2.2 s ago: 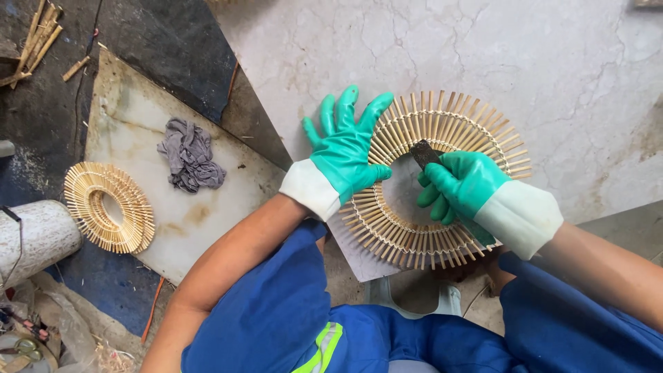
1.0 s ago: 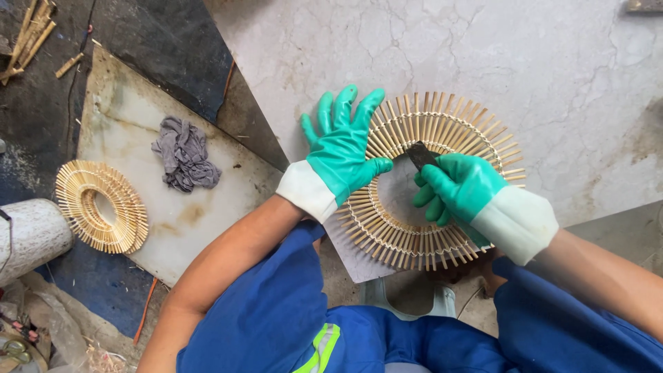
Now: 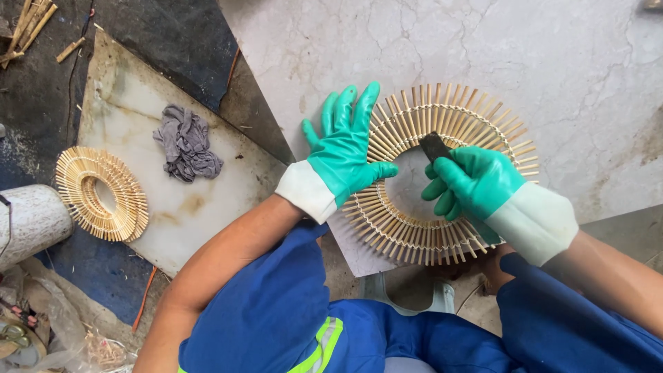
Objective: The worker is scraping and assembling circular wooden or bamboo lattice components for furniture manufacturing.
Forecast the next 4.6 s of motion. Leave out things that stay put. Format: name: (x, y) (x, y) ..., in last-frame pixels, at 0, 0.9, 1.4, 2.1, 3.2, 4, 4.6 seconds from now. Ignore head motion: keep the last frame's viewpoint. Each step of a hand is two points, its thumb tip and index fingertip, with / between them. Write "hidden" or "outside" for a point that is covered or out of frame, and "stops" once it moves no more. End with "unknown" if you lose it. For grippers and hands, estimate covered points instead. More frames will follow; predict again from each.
dark flat metal scraper: (437, 150) (429, 153) (424, 159) (427, 160) (436, 159) (439, 152) (423, 164)
left hand: (391, 178)/(373, 90) (393, 171)/(386, 99) (395, 173)/(382, 100) (395, 174)/(386, 97) (395, 172)/(403, 97) (386, 189)/(369, 102) (395, 173)/(380, 96)
right hand: (438, 168)/(432, 177) (435, 167)/(429, 179) (427, 172)/(422, 185) (430, 173)/(424, 187) (440, 172)/(433, 183) (441, 167)/(433, 174) (431, 177)/(424, 187)

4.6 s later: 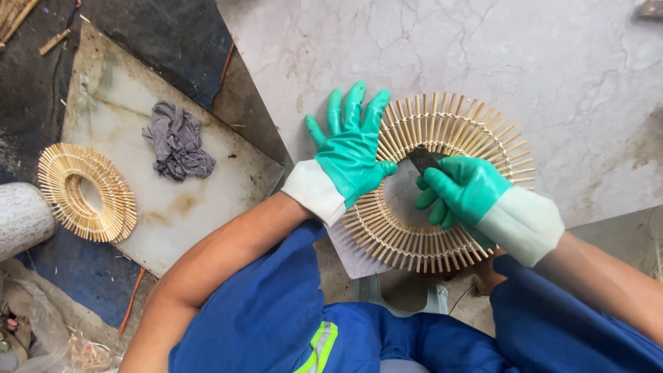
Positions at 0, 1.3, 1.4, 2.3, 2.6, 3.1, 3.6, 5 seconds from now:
left hand: (397, 171)/(383, 92) (390, 184)/(374, 96) (394, 180)/(375, 93) (394, 176)/(395, 99) (393, 177)/(385, 93) (393, 182)/(374, 98) (392, 182)/(375, 107) (399, 174)/(389, 94)

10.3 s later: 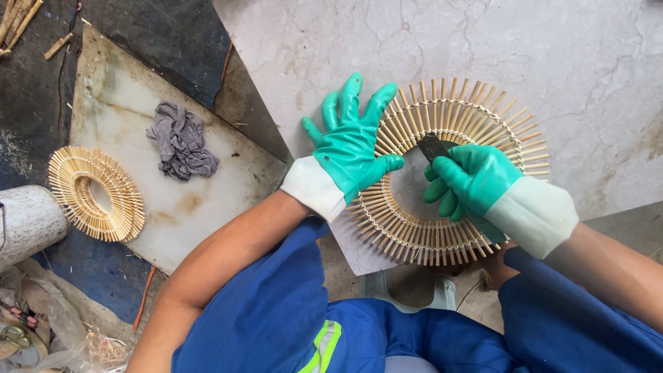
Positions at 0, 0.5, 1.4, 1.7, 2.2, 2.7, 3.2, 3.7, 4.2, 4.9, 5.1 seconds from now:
left hand: (402, 170)/(393, 89) (400, 168)/(391, 89) (403, 172)/(380, 84) (407, 161)/(400, 77) (405, 164)/(393, 79) (398, 171)/(382, 90) (400, 172)/(388, 88) (397, 174)/(379, 91) (395, 178)/(373, 97) (401, 167)/(394, 82) (402, 167)/(395, 83)

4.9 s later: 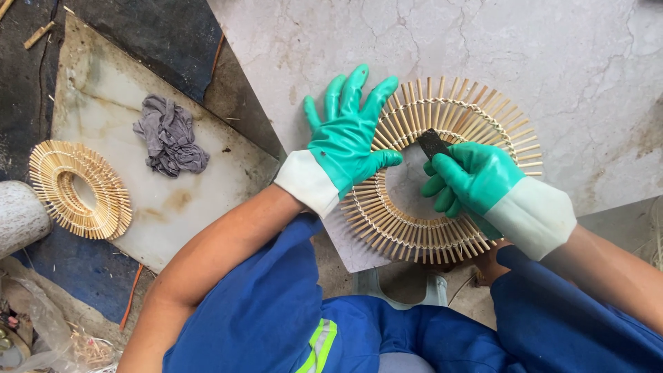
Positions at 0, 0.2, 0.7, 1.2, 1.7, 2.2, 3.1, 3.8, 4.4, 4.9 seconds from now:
left hand: (399, 167)/(393, 82) (399, 167)/(393, 83) (393, 176)/(377, 88) (397, 170)/(383, 90) (392, 174)/(375, 95) (399, 167)/(389, 88) (398, 169)/(407, 85) (406, 137)/(412, 70) (404, 157)/(403, 74) (404, 163)/(399, 86)

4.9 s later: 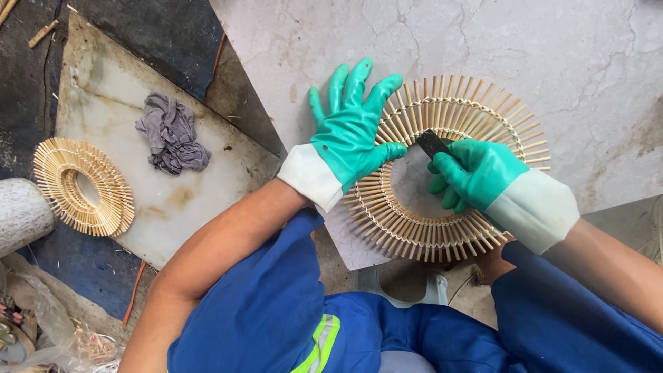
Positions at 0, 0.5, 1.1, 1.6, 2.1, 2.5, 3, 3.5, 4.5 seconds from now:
left hand: (402, 158)/(396, 81) (387, 171)/(366, 91) (371, 107)/(382, 82) (375, 108)/(386, 95) (364, 113)/(374, 100) (368, 115)/(375, 101) (387, 160)/(380, 80) (384, 161)/(380, 87) (385, 165)/(370, 97)

